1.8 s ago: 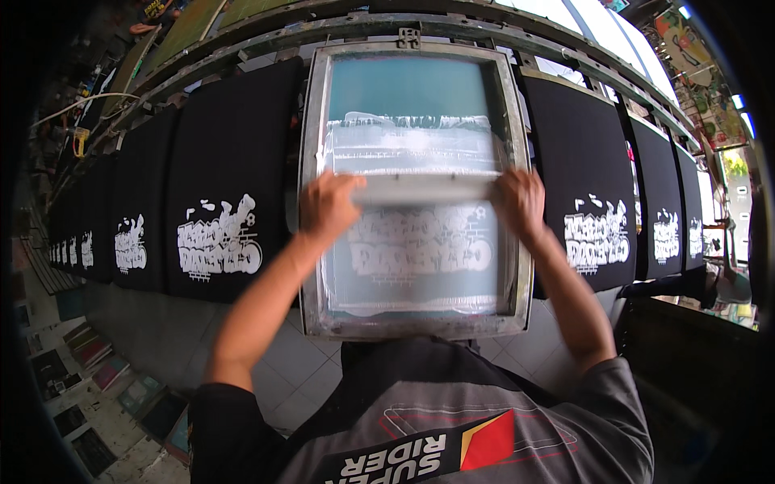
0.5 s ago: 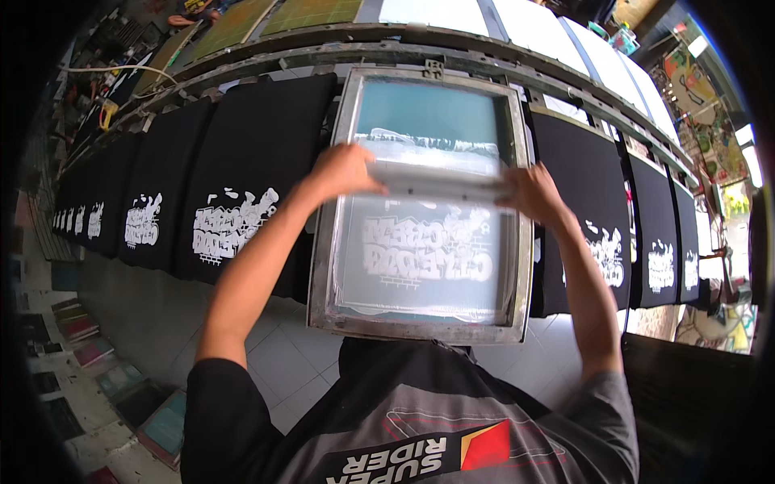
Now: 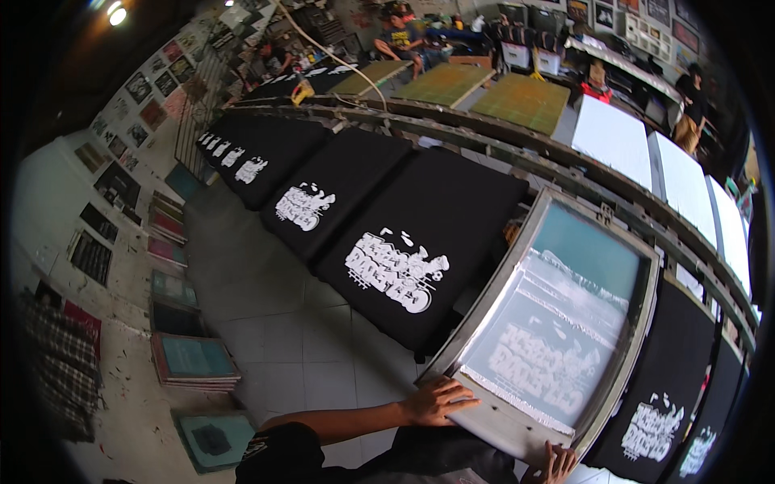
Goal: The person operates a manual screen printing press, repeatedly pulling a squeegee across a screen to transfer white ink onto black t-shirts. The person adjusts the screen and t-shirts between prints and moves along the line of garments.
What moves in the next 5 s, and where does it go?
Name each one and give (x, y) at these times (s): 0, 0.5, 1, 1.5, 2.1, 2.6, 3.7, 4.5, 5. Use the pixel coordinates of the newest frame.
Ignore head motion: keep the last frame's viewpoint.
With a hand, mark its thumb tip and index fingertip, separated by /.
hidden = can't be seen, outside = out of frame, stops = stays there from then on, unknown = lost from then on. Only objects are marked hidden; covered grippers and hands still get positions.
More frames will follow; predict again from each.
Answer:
metal screen printing frame with teal mesh: (561, 324) (563, 323) (562, 326) (596, 360) (618, 483) outside (658, 405) (662, 393) (657, 387)
wide aluminium squeegee: (506, 425) outside stops
left hand: (457, 420)/(479, 401) (442, 367)/(429, 370) (462, 337)/(440, 347) (503, 383)/(477, 383) (571, 468)/(552, 440) outside/(570, 483) (592, 447)/(567, 452) (590, 439)/(567, 444) (584, 435)/(564, 444)
right hand: (535, 465)/(548, 442) (586, 441)/(597, 438) (624, 419)/(606, 426) (621, 472)/(600, 482) outside unknown

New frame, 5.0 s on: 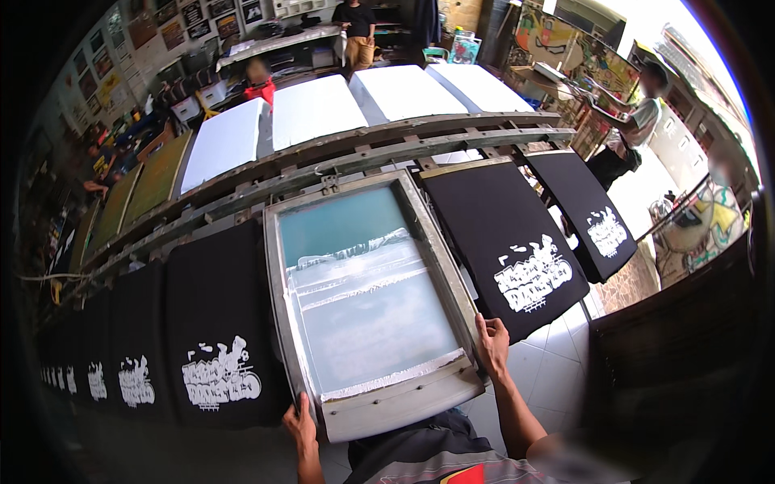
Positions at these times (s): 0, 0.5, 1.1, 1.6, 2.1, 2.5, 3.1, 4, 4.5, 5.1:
left hand: (302, 392)/(307, 407) (293, 386)/(298, 401) (289, 383)/(292, 400) (284, 381)/(283, 392) (283, 378)/(281, 396) (281, 379)/(280, 396) (282, 380)/(280, 398) (286, 378)/(287, 397) (292, 382)/(293, 399) (297, 378)/(299, 394)
right hand: (479, 316)/(482, 328) (467, 323)/(480, 326) (472, 321)/(478, 316) (473, 325)/(478, 316) (467, 326)/(474, 316) (461, 326)/(474, 312) (462, 328)/(474, 313) (466, 326)/(477, 311) (469, 324)/(477, 309) (474, 319)/(481, 304)

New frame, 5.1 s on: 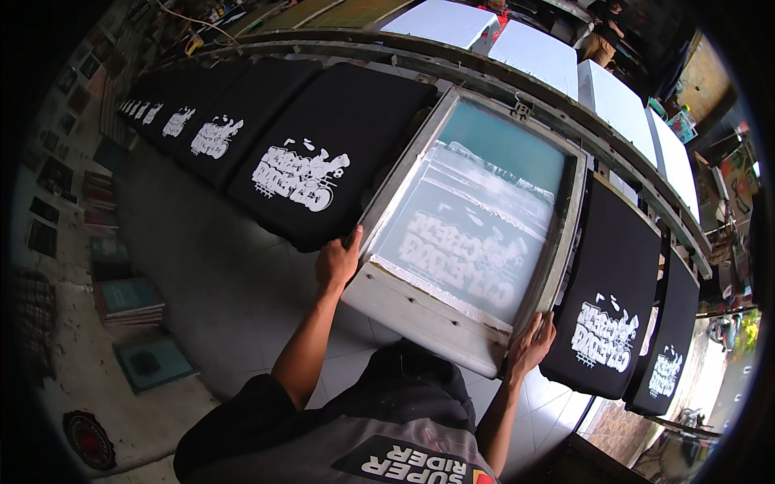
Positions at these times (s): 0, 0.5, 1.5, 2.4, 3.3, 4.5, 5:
left hand: (360, 228)/(347, 245) (364, 228)/(348, 245) (365, 228)/(349, 248) (362, 227)/(346, 246) (363, 227)/(345, 245) (361, 226)/(346, 244) (356, 224)/(348, 227)
right hand: (538, 314)/(552, 310) (540, 316)/(550, 313) (539, 313)/(551, 310) (537, 313)/(550, 309) (538, 314)/(550, 310) (543, 317)/(555, 312) (452, 361)/(471, 335)

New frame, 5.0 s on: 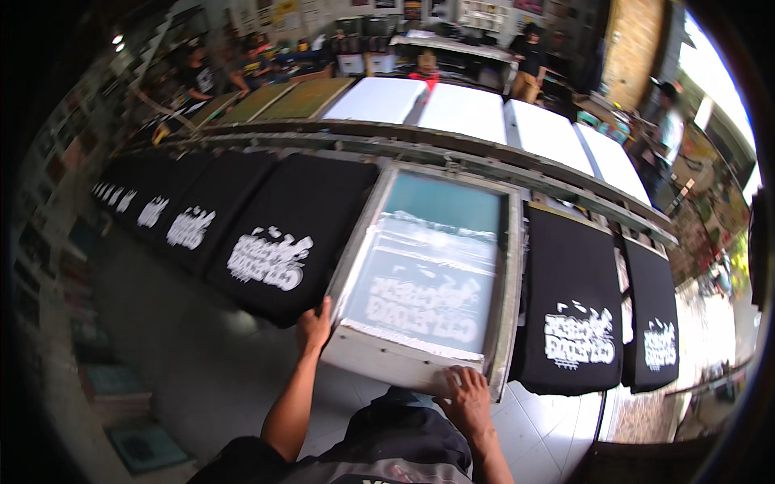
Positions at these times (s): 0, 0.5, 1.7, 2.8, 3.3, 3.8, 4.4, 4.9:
wide aluminium squeegee: (402, 363) (395, 355) (421, 334) (411, 380) (415, 366) (435, 282) (400, 403) (439, 258)
left hand: (325, 298)/(319, 303) (304, 300)/(310, 295) (359, 313)/(370, 304) (350, 354)/(365, 341) (353, 329)/(371, 318) (391, 277)/(377, 257) (349, 355)/(358, 347) (396, 247)/(391, 234)
right hand: (436, 400)/(447, 372) (445, 382)/(448, 360) (481, 338)/(482, 334) (474, 382)/(475, 368) (477, 358)/(476, 346) (483, 294)/(495, 288) (466, 392)/(465, 378) (484, 269)/(492, 259)

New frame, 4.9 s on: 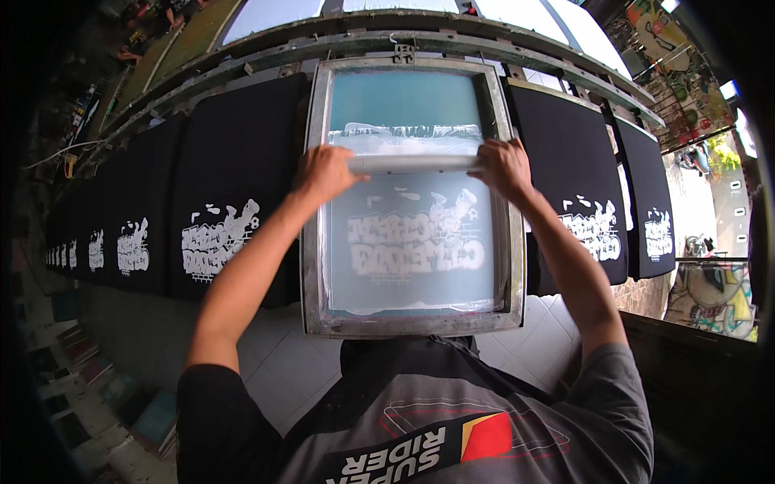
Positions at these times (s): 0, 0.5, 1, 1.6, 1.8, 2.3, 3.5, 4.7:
metal screen printing frame with teal mesh: (409, 188) (409, 188) (410, 191) (416, 196) (449, 205) (578, 242) (577, 200) (580, 201)
wide aluminium squeegee: (412, 162) (416, 319) (422, 317) (422, 317) (422, 317) (422, 317) (422, 317) (538, 263)
left hand: (361, 174)/(350, 160) (346, 331)/(365, 316) (300, 295)/(306, 316) (301, 269)/(299, 281) (335, 281)/(330, 290) (513, 303)/(503, 315) (522, 266)/(504, 290) (571, 296)/(568, 269)
right hand: (475, 174)/(482, 161) (480, 329)/(474, 310) (521, 285)/(529, 276) (541, 253)/(528, 263) (568, 272)/(549, 282) (639, 308)/(629, 308) (640, 247)/(629, 260) (620, 278)/(619, 265)

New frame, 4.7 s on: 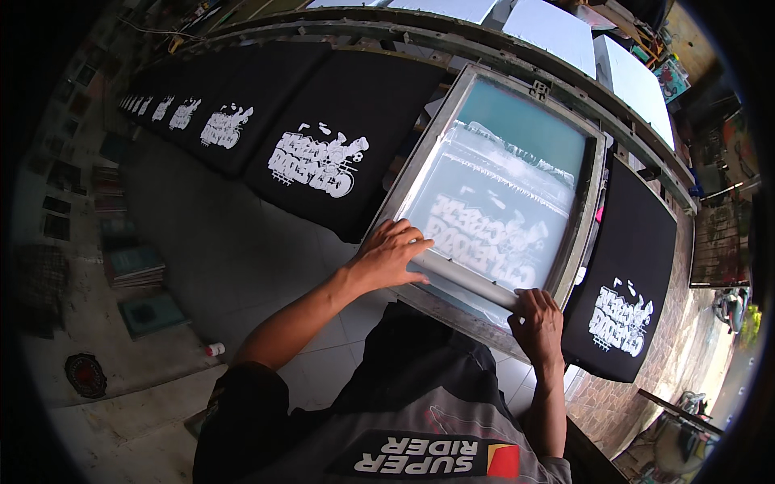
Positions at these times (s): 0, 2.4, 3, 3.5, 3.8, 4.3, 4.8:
wide aluminium squeegee: (466, 277) (499, 220) (439, 335) (501, 212) (501, 215) (447, 312) (449, 309)
left hand: (425, 281)/(430, 246) (449, 194)/(454, 182) (392, 296)/(405, 286) (450, 187)/(461, 178) (451, 197)/(449, 176) (403, 307)/(410, 281) (364, 220)/(343, 247)
right hand: (517, 315)/(519, 294) (554, 246)/(560, 240) (504, 360)/(508, 344) (555, 236)/(560, 234) (557, 253)/(569, 245) (487, 364)/(499, 333) (565, 319)/(549, 329)

